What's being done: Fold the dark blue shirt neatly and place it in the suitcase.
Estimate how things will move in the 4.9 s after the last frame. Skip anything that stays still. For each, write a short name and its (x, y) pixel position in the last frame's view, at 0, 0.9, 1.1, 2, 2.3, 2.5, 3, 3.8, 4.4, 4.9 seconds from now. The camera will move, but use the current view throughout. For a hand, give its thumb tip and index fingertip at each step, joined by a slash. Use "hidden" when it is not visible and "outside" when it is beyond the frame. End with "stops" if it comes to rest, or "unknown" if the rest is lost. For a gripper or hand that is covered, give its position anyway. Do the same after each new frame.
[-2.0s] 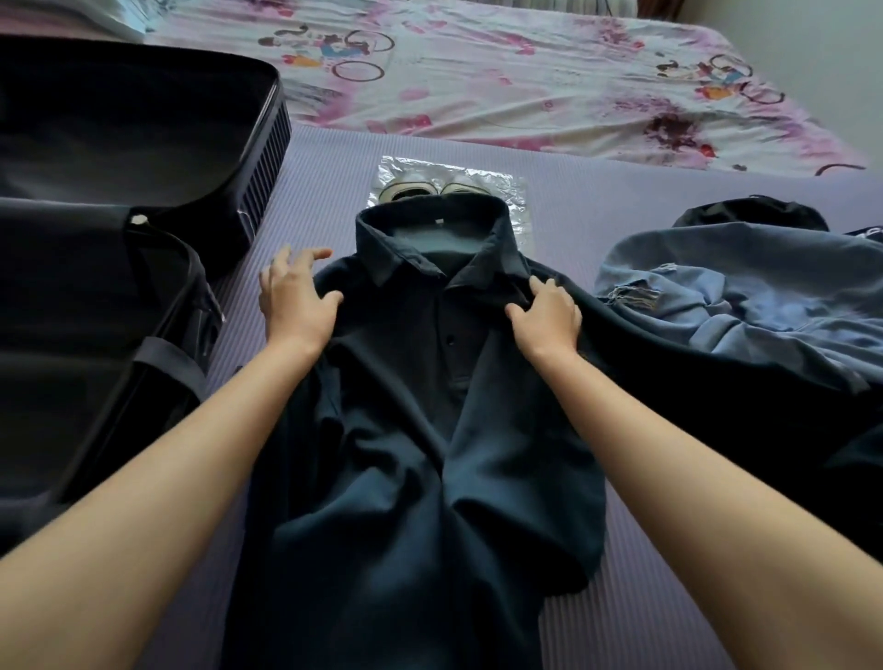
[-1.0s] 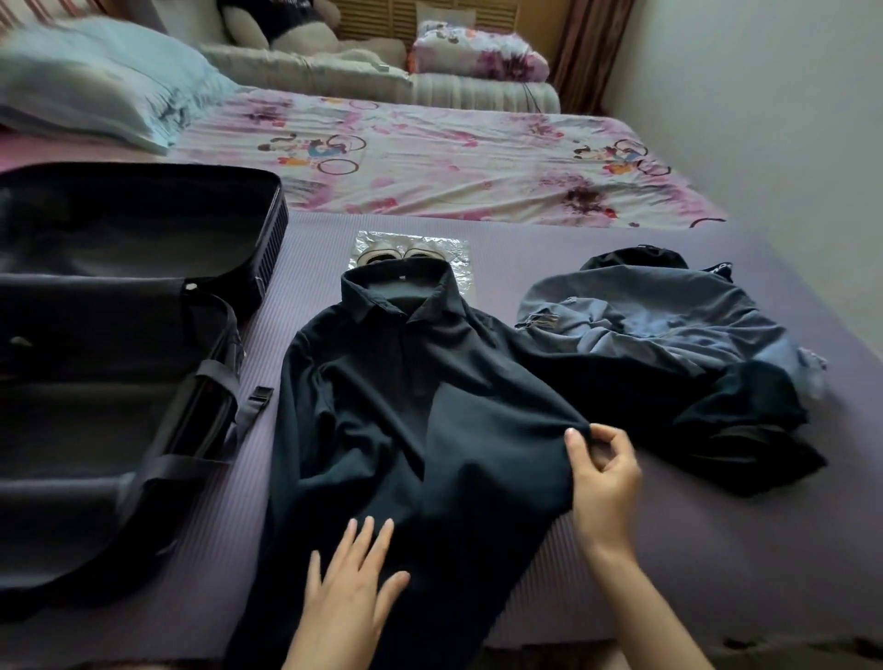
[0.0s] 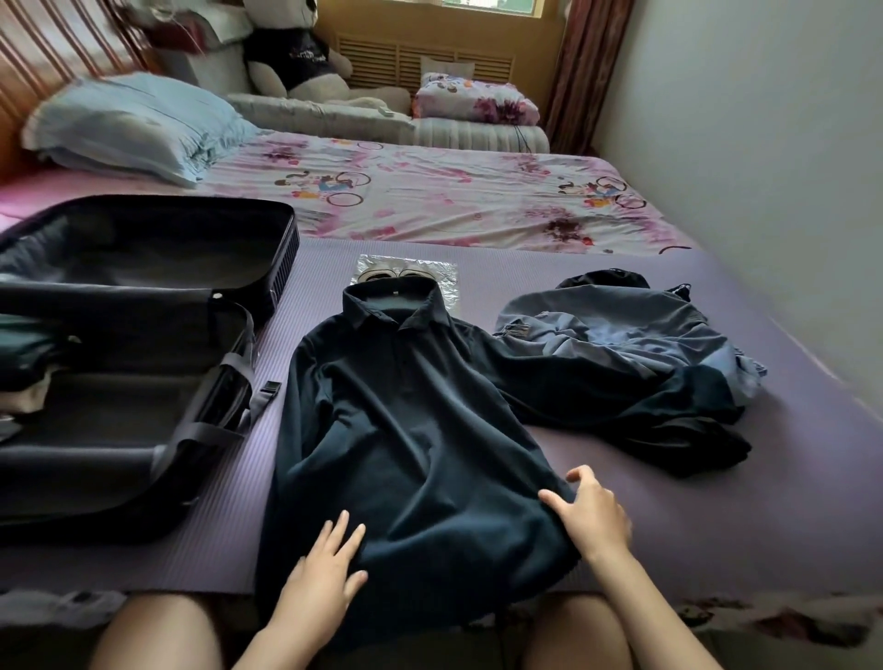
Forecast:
dark blue collared shirt: (414, 453) (414, 459) (412, 460) (404, 452) (394, 438) (393, 443) (389, 440) (390, 428) (396, 432) (402, 447)
left hand: (371, 557)/(364, 503) (371, 555)/(370, 510) (369, 555)/(370, 513) (305, 427)/(301, 427) (282, 441)/(280, 437) (264, 468)/(269, 461) (281, 461)/(273, 457) (255, 349)/(255, 344) (270, 423)/(261, 410) (247, 498)/(221, 475)
right hand: (542, 487)/(568, 481) (557, 523)/(581, 540) (560, 514)/(581, 522) (391, 467)/(393, 429) (382, 461)/(383, 435) (348, 406)/(347, 394) (311, 367)/(278, 353) (310, 329)/(306, 327) (286, 462)/(289, 448) (281, 561)/(267, 507)

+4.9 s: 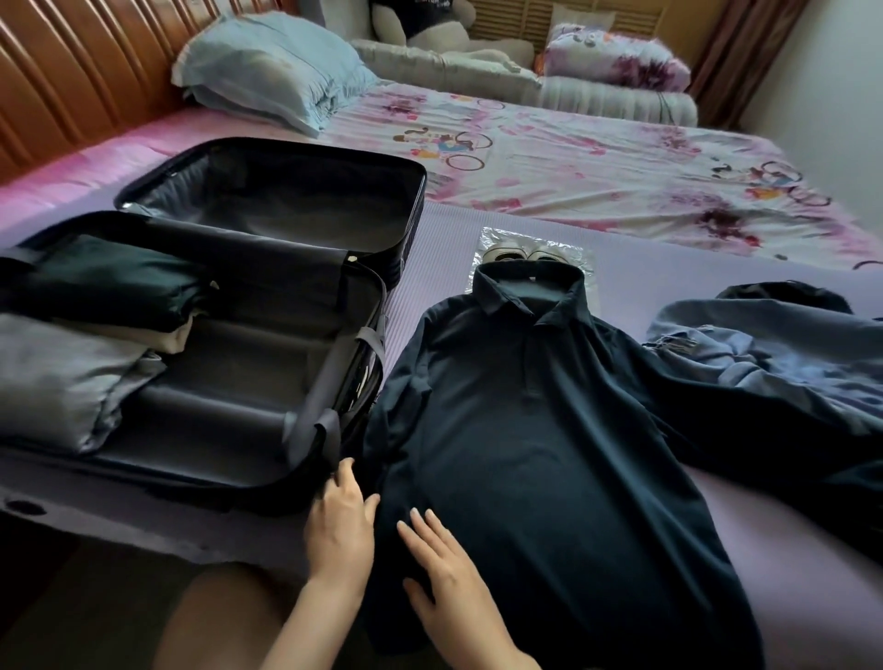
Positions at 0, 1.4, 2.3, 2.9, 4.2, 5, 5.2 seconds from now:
dark blue collared shirt: (538, 463) (546, 455) (524, 434) (524, 425) (517, 427) stops
left hand: (375, 490)/(349, 458) (416, 415)/(429, 396) (430, 311)/(429, 314) (452, 362)/(452, 336) (402, 410)/(413, 373) (450, 386)/(449, 383) (444, 367)/(443, 367)
right hand: (409, 570)/(399, 507) (521, 443)/(516, 443) (604, 398)/(607, 383) (539, 345)/(536, 346) (425, 283)/(427, 281) (591, 386)/(593, 373) (597, 403)/(600, 390)

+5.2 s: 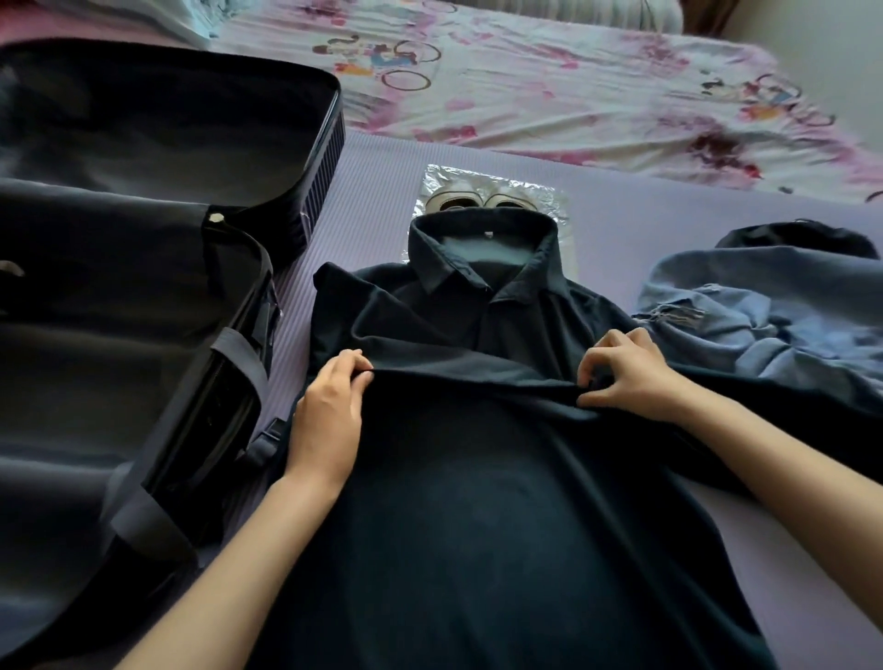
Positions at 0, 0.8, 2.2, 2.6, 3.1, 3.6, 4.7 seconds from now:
dark blue collared shirt: (476, 456) (480, 470) (469, 445) (460, 445) (466, 454) (471, 468) (459, 445)
left hand: (365, 373)/(365, 372) (369, 380)/(369, 383) (346, 297)/(333, 262) (384, 355)/(344, 305) (390, 350)/(346, 307) (516, 407)/(496, 350) (629, 460)/(616, 399)
right hand: (577, 402)/(581, 386) (586, 440)/(586, 441) (575, 330)/(584, 309) (548, 378)/(575, 334) (554, 368)/(573, 328) (699, 372)/(718, 359) outside

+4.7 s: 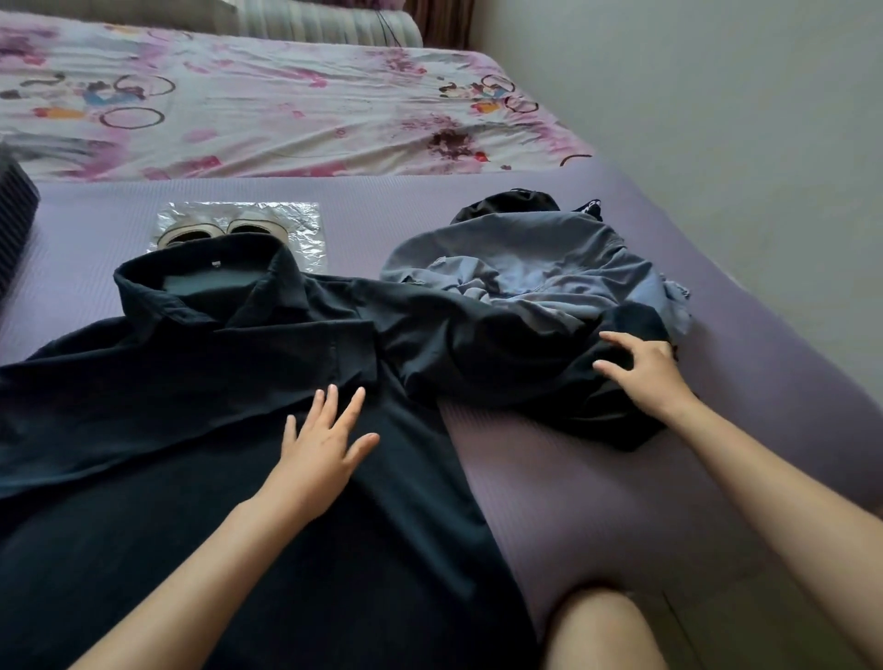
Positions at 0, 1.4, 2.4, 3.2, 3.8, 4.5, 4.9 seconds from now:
dark blue collared shirt: (235, 477) (242, 495) (260, 480) (263, 480) (268, 478) (227, 484) (224, 499)
left hand: (374, 430)/(359, 381) (107, 363)/(120, 358) (156, 426)/(139, 384) (152, 424)/(129, 379) (156, 420)/(129, 375) outside outside
right hand: (594, 364)/(599, 338) (362, 357)/(340, 328) (332, 377)/(336, 320) (357, 336)/(371, 296) (338, 351)/(346, 312) (29, 470)/(52, 442) outside/(11, 448)

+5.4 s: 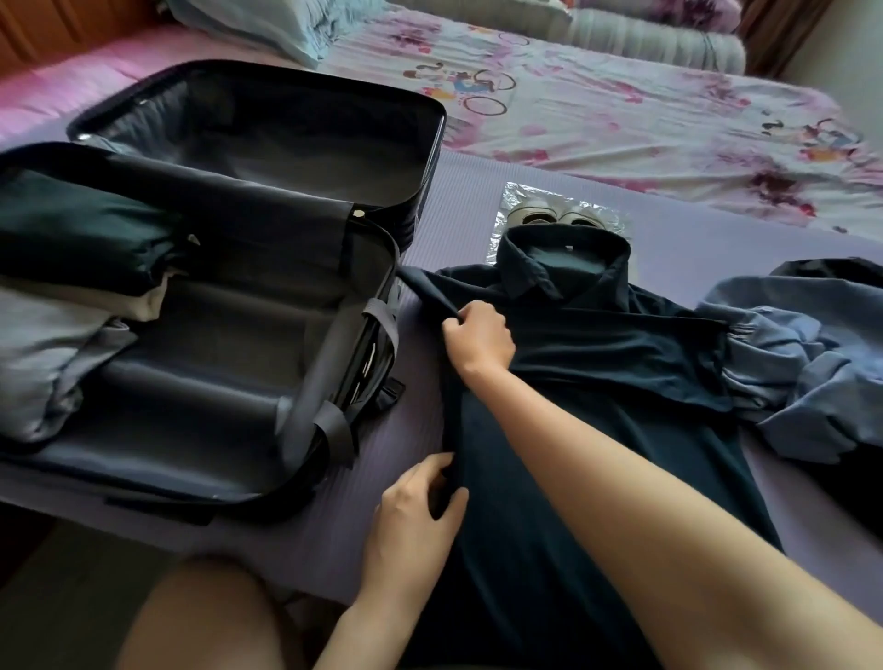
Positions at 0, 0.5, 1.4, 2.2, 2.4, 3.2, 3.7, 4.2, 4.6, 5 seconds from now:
dark blue collared shirt: (586, 442) (609, 458) (624, 471) (625, 481) (631, 477) (591, 426) (587, 406) (587, 407) (591, 418) (610, 442)
left hand: (465, 482)/(458, 446) (596, 558)/(590, 503) (523, 659)/(543, 639) (496, 651)/(479, 635) (509, 602)/(517, 572) (505, 304)/(482, 306) (501, 232)/(509, 216) (546, 279)/(547, 249) (581, 320)/(575, 278) (662, 361)/(660, 355)
right hand: (458, 320)/(461, 317) (614, 368)/(607, 369) (592, 591)/(594, 583) (614, 664)/(630, 664) (625, 588)/(637, 567) (554, 357)/(554, 341) (593, 281)/(581, 284) (614, 303)/(608, 303) (638, 335)/(636, 330) (758, 495)/(780, 496)

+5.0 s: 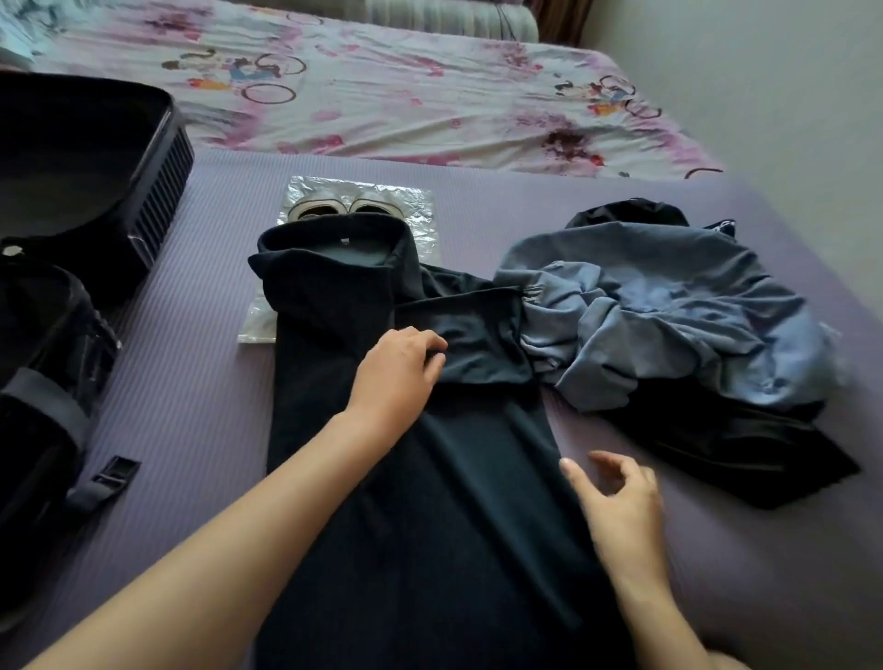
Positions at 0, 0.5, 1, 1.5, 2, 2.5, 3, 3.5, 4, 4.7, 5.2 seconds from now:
dark blue collared shirt: (407, 456) (408, 446) (385, 435) (362, 449) (354, 480) (358, 508) (355, 515) (360, 519) (363, 552) (341, 569) (349, 465)
left hand: (441, 351)/(445, 342) (530, 349)/(503, 336) (494, 334)/(484, 324) (326, 317)/(323, 310) (283, 370)/(277, 350) outside outside outside outside outside (255, 658)/(245, 613)
right hand: (563, 463)/(584, 456) (555, 458)/(558, 463) (521, 482)/(536, 478) (334, 536)/(336, 502) outside/(386, 640) outside outside outside outside outside (456, 595)/(472, 566)

